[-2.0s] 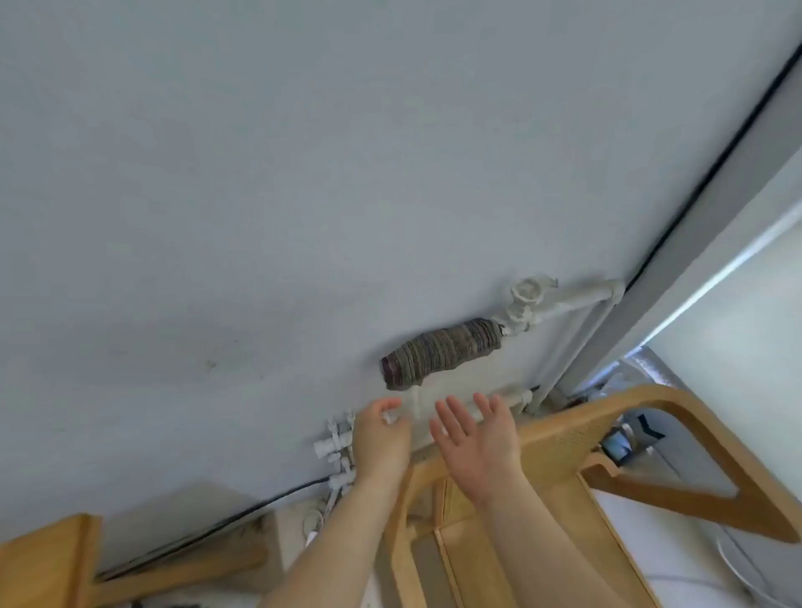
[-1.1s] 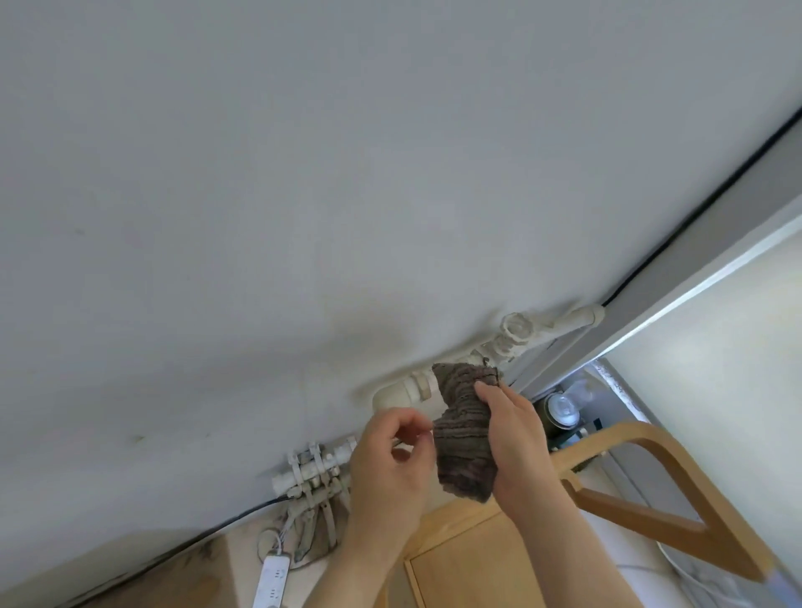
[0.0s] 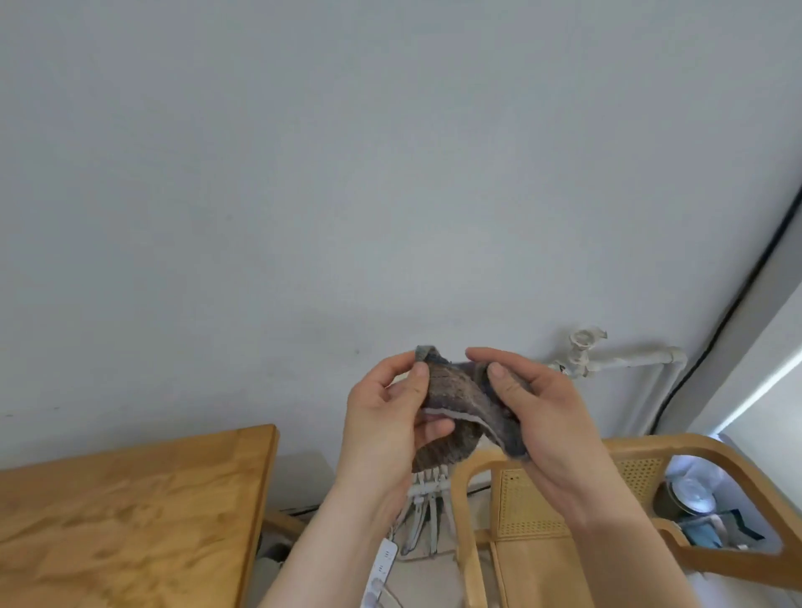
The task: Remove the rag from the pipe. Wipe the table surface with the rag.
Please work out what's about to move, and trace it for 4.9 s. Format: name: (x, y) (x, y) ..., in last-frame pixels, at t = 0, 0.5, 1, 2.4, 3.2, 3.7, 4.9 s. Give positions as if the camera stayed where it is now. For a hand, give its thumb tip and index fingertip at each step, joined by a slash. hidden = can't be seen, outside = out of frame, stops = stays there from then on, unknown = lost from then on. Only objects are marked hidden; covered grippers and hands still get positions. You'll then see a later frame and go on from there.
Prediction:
gray-brown striped rag: (461, 404) (257, 541) outside outside outside outside outside
left hand: (423, 366)/(431, 357) (176, 542)/(189, 503) outside outside outside outside outside
right hand: (489, 366)/(467, 354) (389, 436)/(332, 425) outside outside outside outside outside

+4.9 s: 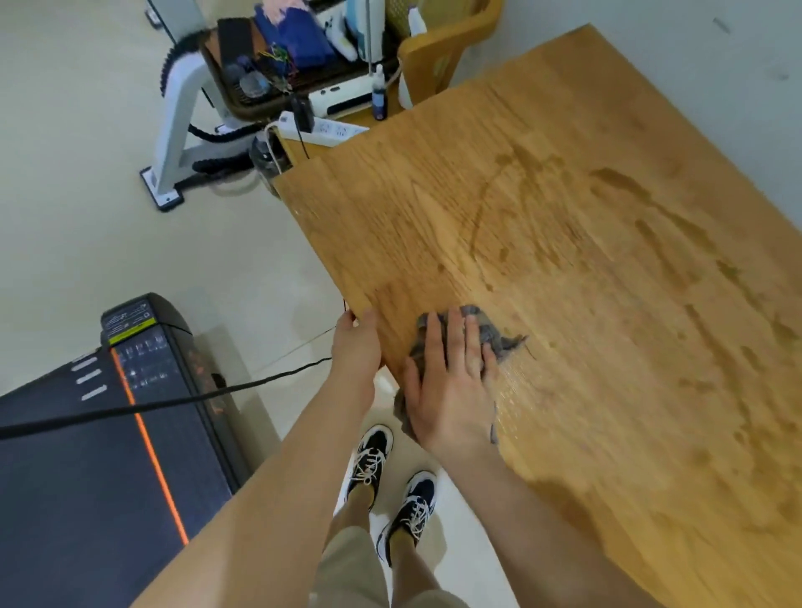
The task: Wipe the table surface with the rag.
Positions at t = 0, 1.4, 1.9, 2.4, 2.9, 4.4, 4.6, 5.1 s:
gray-brown striped rag: (454, 366) (421, 132) (444, 124) (438, 242) (430, 266) (445, 204) (526, 244) (533, 213)
left hand: (370, 306)/(371, 305) (308, 142)/(308, 175) (306, 146)/(307, 178) (313, 136)/(314, 172) (351, 119)/(352, 145) (426, 100)/(412, 120) (428, 100)/(413, 121) (430, 96)/(418, 116)
right hand: (414, 360)/(438, 322) (395, 121)/(414, 97) (420, 105)/(444, 85) (413, 230)/(437, 207) (420, 241)/(458, 235) (429, 177)/(462, 166) (518, 220)/(555, 221) (519, 191)/(552, 181)

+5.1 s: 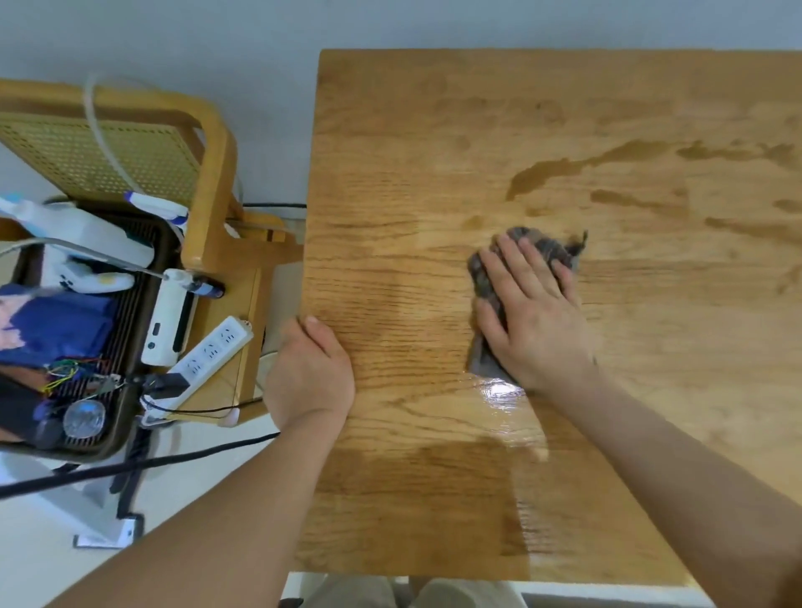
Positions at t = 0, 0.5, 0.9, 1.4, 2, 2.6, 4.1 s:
gray-brown striped rag: (520, 305) (540, 275) (506, 378) (427, 443) (429, 367) (383, 260) (374, 165)
left hand: (304, 316)/(313, 337) (304, 317)/(311, 336) (304, 317)/(310, 338) (310, 315)/(322, 327) (299, 213)/(316, 221) (303, 201)/(311, 216) (308, 201)/(319, 222)
right hand: (485, 300)/(492, 252) (497, 273)/(504, 225) (469, 386)/(463, 333) (384, 449)/(387, 390) (393, 364)/(408, 311) (359, 244)/(353, 208) (345, 158)/(358, 117)

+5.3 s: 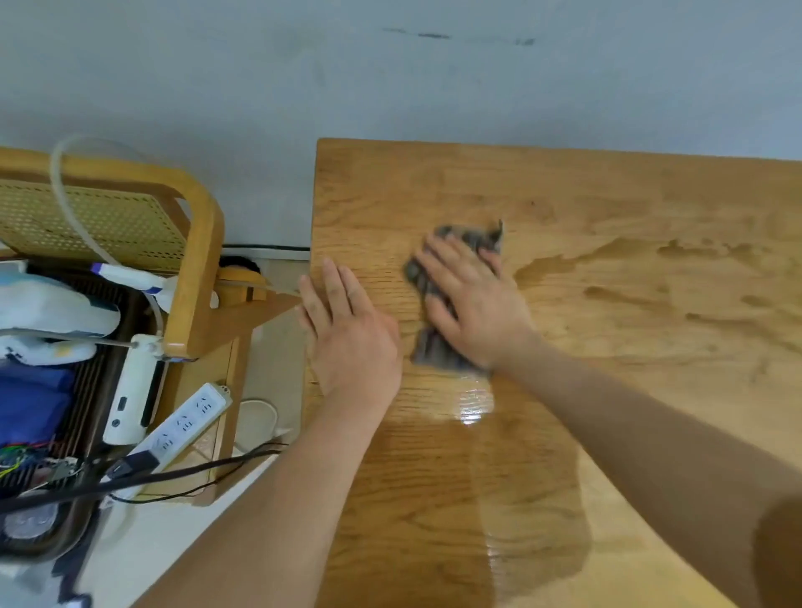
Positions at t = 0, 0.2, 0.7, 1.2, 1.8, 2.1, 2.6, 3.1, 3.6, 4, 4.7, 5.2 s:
gray-brown striped rag: (454, 298) (457, 186) (485, 359) (482, 207) (503, 232) (485, 260) (551, 411) (664, 481) outside (709, 449) (782, 451) (753, 420)
left hand: (379, 309)/(339, 264) (418, 306)/(385, 258) (419, 313)/(393, 269) (419, 315)/(393, 271) (428, 315)/(401, 266) (422, 317)/(401, 269) (441, 348)/(435, 296) (492, 380)/(500, 327) (543, 388)/(536, 349) (538, 384)/(535, 347) (533, 386)/(532, 344) (528, 386)/(526, 345)
right hand: (432, 296)/(422, 251) (432, 173)/(436, 139) (466, 370)/(453, 326) (464, 200)/(474, 165) (480, 229)/(484, 188) (461, 254)/(474, 215) (535, 391)/(574, 360) (654, 448)/(696, 434) (794, 480)/outside (690, 440)/(706, 399) (780, 431)/outside (749, 401)/(786, 383)

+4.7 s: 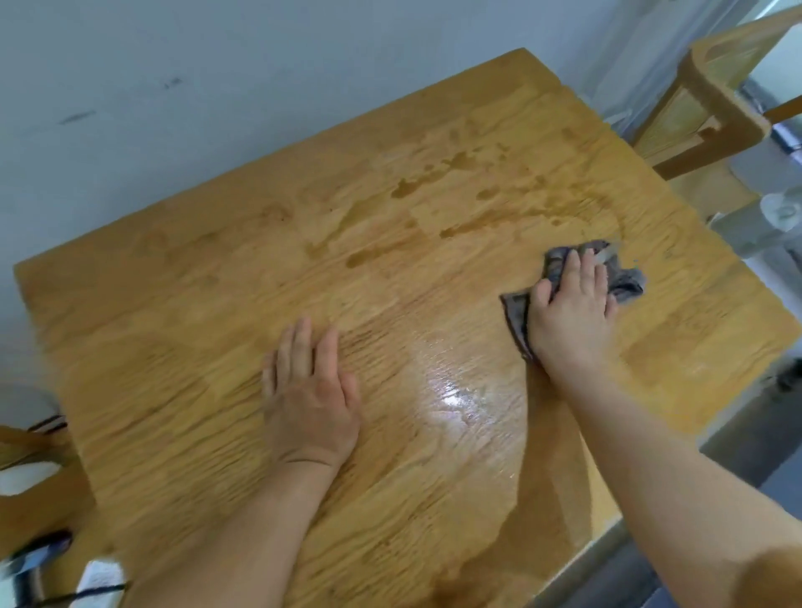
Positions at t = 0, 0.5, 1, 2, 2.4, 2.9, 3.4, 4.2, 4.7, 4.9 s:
gray-brown striped rag: (568, 295) (533, 284) (532, 316) (591, 311) (597, 230) (617, 233) (440, 375) (262, 201) (295, 217) (261, 193)
left hand: (338, 370)/(328, 333) (334, 373)/(321, 338) (416, 342)/(388, 305) (539, 335)/(508, 296) (538, 334)/(506, 296) (540, 331)/(508, 299) (301, 317)/(277, 292) (284, 326)/(261, 298) stops
right hand: (553, 281)/(582, 256) (518, 272)/(540, 241) (512, 321)/(505, 277) (571, 328)/(565, 281) (581, 231)/(587, 194) (594, 222)/(617, 192) (421, 396)/(406, 346) (231, 195)/(229, 167) (275, 225)/(257, 190) (235, 173)/(232, 148)

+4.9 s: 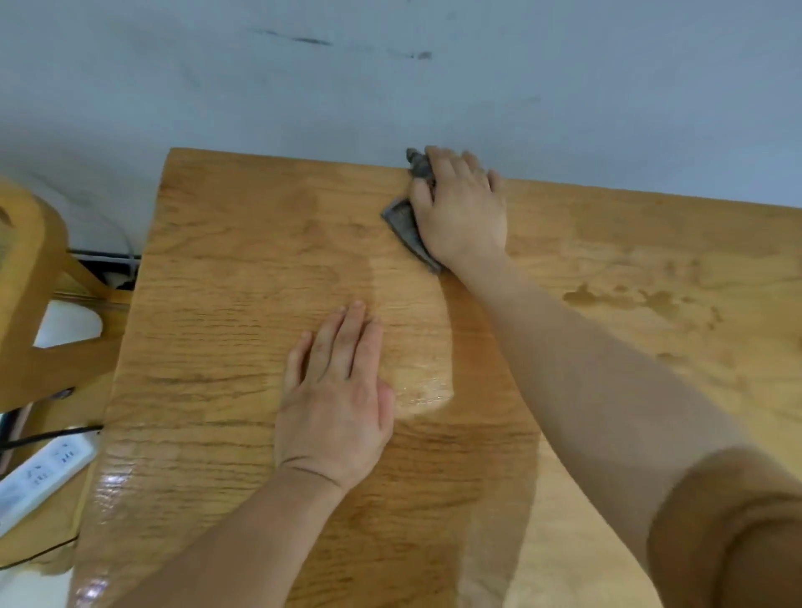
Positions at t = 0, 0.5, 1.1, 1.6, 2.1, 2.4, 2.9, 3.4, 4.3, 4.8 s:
gray-brown striped rag: (429, 212) (492, 361) (542, 536) (492, 298) (506, 296) (562, 467) (517, 214) (572, 428) (567, 263) (608, 494)
left hand: (375, 377)/(364, 326) (378, 372)/(368, 323) (435, 365)/(418, 307) (435, 356)/(420, 300) (440, 353)/(421, 299) (434, 361)/(423, 308) (503, 354)/(480, 301) (503, 357)/(477, 303) stops
right hand: (421, 182)/(431, 151) (469, 369)/(471, 313) (527, 574)/(510, 499) (475, 301)/(474, 253) (498, 300)/(493, 258) (548, 480)/(539, 422) (517, 195)/(515, 168) (567, 443)/(546, 386) (568, 272)/(555, 228) (605, 515)/(580, 455)

